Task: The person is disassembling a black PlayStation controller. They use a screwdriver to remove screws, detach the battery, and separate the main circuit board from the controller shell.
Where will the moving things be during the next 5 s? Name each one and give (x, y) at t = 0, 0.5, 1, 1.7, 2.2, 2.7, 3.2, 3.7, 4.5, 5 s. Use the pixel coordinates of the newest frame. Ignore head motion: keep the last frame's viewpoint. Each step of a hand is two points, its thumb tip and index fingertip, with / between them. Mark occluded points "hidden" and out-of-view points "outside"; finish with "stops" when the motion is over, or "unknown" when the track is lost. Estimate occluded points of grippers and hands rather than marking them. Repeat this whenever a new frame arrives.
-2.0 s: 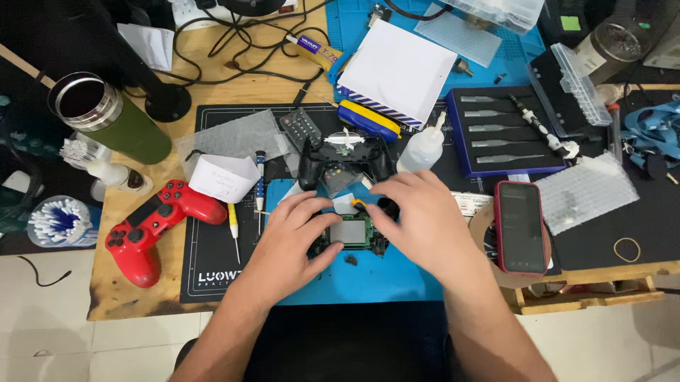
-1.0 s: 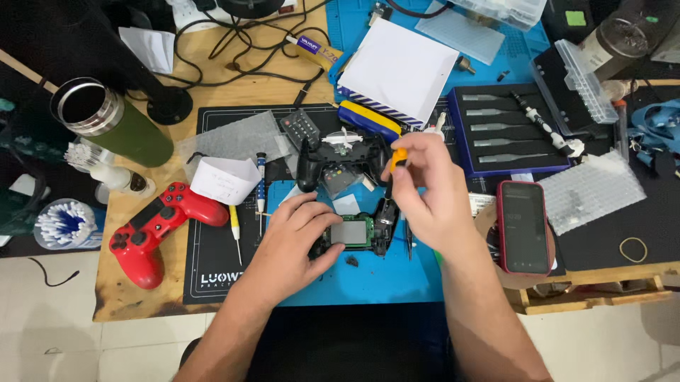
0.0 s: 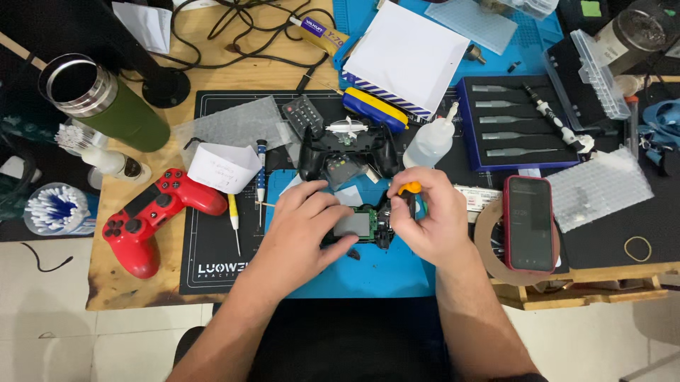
orange and black screwdriver: (408, 192) (406, 194) (414, 190) (423, 172) (388, 181) (405, 186) (401, 188) (406, 181) (390, 166) (374, 197)
left hand: (349, 237)/(349, 214) (339, 237)/(336, 212) (338, 234)/(336, 212) (334, 228)/(332, 207) (320, 220)/(324, 211) (350, 238)/(345, 213) (353, 238)/(347, 214) (353, 239)/(347, 212) (354, 239)/(357, 214) (356, 237)/(356, 211)
right hand: (396, 196)/(399, 179) (393, 195)/(395, 182) (402, 195)/(405, 165) (429, 176)/(403, 167) (384, 182)/(380, 166) (389, 191)/(414, 171) (384, 191)/(407, 173) (400, 179)/(421, 164) (378, 166)/(387, 153) (359, 202)/(363, 191)

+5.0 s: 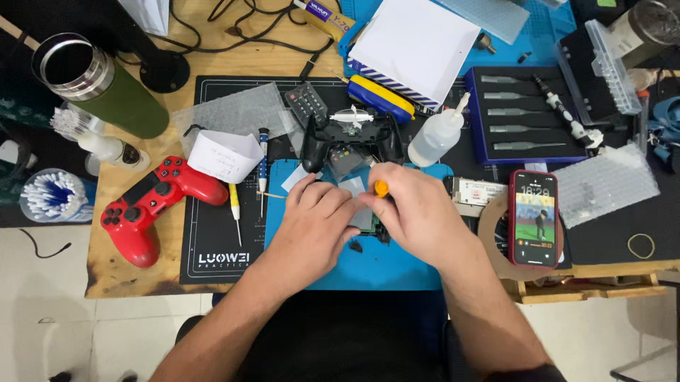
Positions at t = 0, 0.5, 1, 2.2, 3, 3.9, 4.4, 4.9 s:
orange and black screwdriver: (380, 189) (393, 154) (370, 203) (402, 159) (397, 200) (398, 195) (414, 202) (422, 218)
grey rectangular battery: (360, 219) (360, 219) (360, 219) (360, 219) (353, 200) (353, 189) (361, 200) (367, 214)
left hand: (360, 229)/(360, 203) (360, 229)/(362, 205) (358, 228)/(359, 205) (358, 230)/(359, 212) (357, 228)/(351, 186) (333, 226)/(337, 185) (332, 200)/(337, 198) (327, 203)/(331, 201)
right hand: (365, 194)/(368, 182) (380, 151)/(387, 142) (362, 203)/(358, 193) (389, 155)/(396, 145) (374, 206)/(370, 202) (377, 196)/(374, 191) (381, 208)/(383, 203) (383, 227)/(391, 191)

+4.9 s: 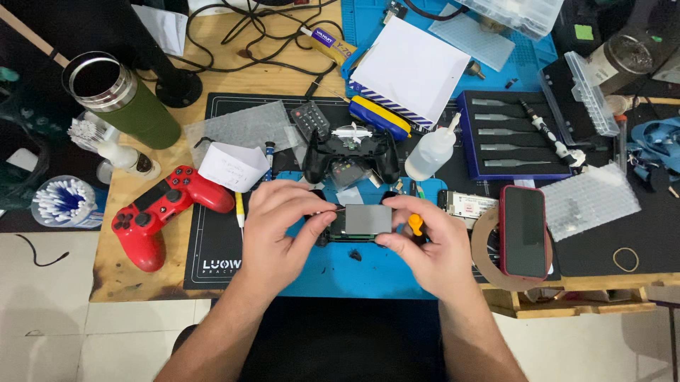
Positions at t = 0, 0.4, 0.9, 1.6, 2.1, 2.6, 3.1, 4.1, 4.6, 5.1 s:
orange and black screwdriver: (418, 226) (414, 227) (415, 226) (403, 224) (404, 235) (376, 265) (395, 259) (424, 262) (422, 256) (425, 253)
opened black controller with green circuit board: (354, 230) (354, 230) (354, 230) (354, 230) (354, 230) (354, 230) (354, 230) (354, 230) (350, 220) (350, 217)
grey rectangular battery: (368, 220) (370, 226) (371, 230) (337, 230) (293, 233) stops
small black trigger button: (355, 255) (355, 255) (355, 255) (355, 255) (355, 255) (357, 258) (360, 260) (396, 254) (399, 251) (402, 248)
left hand: (330, 210)/(333, 209) (331, 216)/(337, 214) (330, 219)/(336, 222) (336, 248)/(322, 220) (318, 264)/(273, 248) (350, 271)/(348, 255) (356, 266)/(354, 257) (374, 272)/(377, 254) (374, 253)/(387, 233) (369, 240)/(365, 219)
right hand: (381, 235)/(390, 201) (396, 221)/(388, 228) (395, 218)/(387, 232) (381, 225)/(378, 207) (378, 240)/(390, 244) (362, 268)/(361, 257) (369, 260)/(367, 260) (400, 262)/(401, 256) (401, 257)/(401, 252) (406, 252)/(401, 247)

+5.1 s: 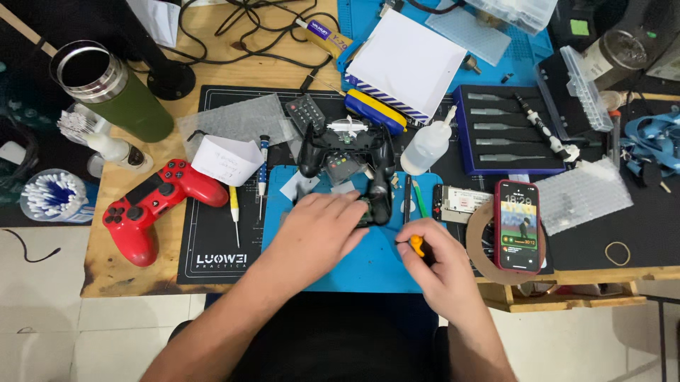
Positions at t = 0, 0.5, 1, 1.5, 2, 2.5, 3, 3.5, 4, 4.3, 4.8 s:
orange and black screwdriver: (421, 247) (414, 235) (406, 230) (407, 230) (406, 239) (408, 237) (410, 236) (406, 238) (403, 206) stops
opened black controller with green circuit board: (346, 210) (346, 213) (349, 213) (350, 212) (351, 211) (350, 210) (351, 210) (349, 207) (351, 177) stops
small black trigger button: (398, 242) (389, 229) (382, 225) (382, 227) (380, 224) (379, 225) (379, 224) (379, 223) (380, 195) (380, 198) (376, 192)
left hand: (365, 234)/(361, 213) (362, 230)/(364, 216) (364, 227)/(363, 221) (364, 229)/(369, 221) (366, 227)/(375, 220) (369, 227)/(376, 217) (368, 229)/(374, 219) (368, 225)/(372, 219) (366, 204)/(370, 191) (369, 208)/(374, 201) (361, 205)/(370, 196)
right hand: (402, 246)/(398, 241) (389, 237)/(390, 223) (378, 230)/(379, 219) (378, 232)/(380, 221) (382, 229)/(380, 217) (384, 227)/(383, 219) (385, 226)/(383, 219) (384, 227)/(381, 220) (382, 207)/(384, 196) (380, 209)/(385, 204) (377, 209)/(381, 201)

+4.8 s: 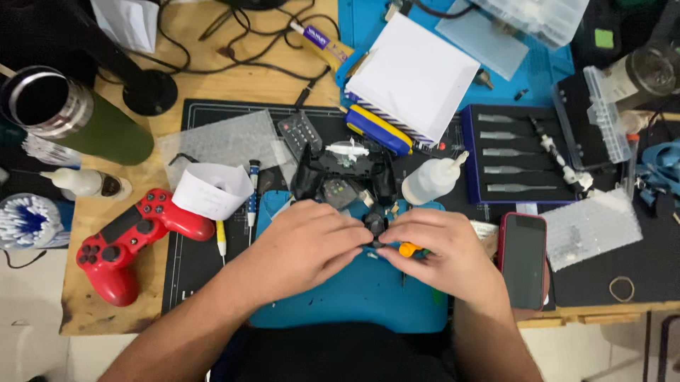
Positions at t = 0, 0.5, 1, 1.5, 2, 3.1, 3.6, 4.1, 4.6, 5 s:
orange and black screwdriver: (411, 249) (413, 252) (417, 256) (420, 253) (419, 237) (432, 226) (401, 224) hidden hidden hidden
opened black controller with green circuit board: (346, 228) (347, 228) (348, 228) (349, 228) (349, 226) (347, 230) (343, 234) (352, 239) stops
small black trigger button: (376, 243) (379, 241) (378, 241) (378, 237) (379, 235) (379, 229) (371, 236) hidden hidden hidden
left hand: (361, 249)/(370, 238) (363, 249)/(373, 238) (362, 245)/(372, 234) (363, 245)/(374, 236) (362, 245)/(375, 233) (360, 247)/(362, 234) (336, 251)/(350, 229) (344, 261)/(341, 211) (339, 262)/(332, 238) (342, 264)/(326, 240)
right hand: (377, 253)/(382, 243) (383, 244)/(379, 239) (386, 240)/(380, 238) (388, 239)/(380, 237) (387, 235)/(387, 232) (393, 228)/(402, 222) (402, 233)/(393, 213) (370, 256)/(376, 234) (370, 268)/(377, 236) (367, 255)/(373, 233)

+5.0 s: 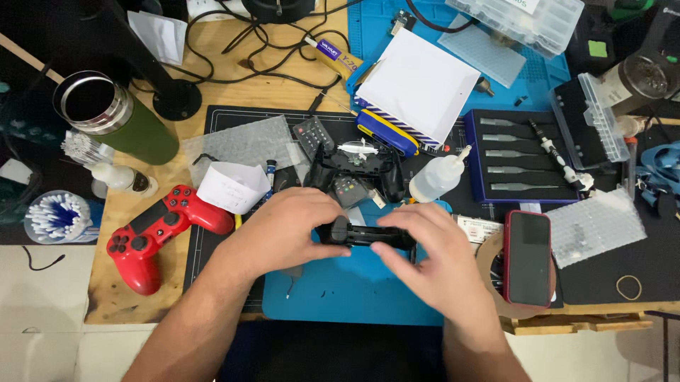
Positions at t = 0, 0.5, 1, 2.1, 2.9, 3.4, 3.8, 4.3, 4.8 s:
opened black controller with green circuit board: (363, 235) (354, 236) (357, 251) (356, 241) (371, 238) (376, 240) (369, 229) (358, 233) (358, 241)
left hand: (350, 257)/(336, 234) (348, 257)/(337, 235) (350, 261)/(332, 248) (354, 264)/(334, 238) (334, 313)/(348, 252) (359, 233)/(364, 229) (355, 248)/(364, 206) (355, 257)/(346, 203) (348, 271)/(328, 203)
right hand: (375, 245)/(380, 226) (346, 248)/(341, 231) (348, 264)/(342, 247) (358, 253)/(360, 231) (383, 259)/(382, 251) (396, 253)/(386, 255) (431, 253)/(402, 223) (382, 265)/(399, 208) (389, 263)/(399, 207)

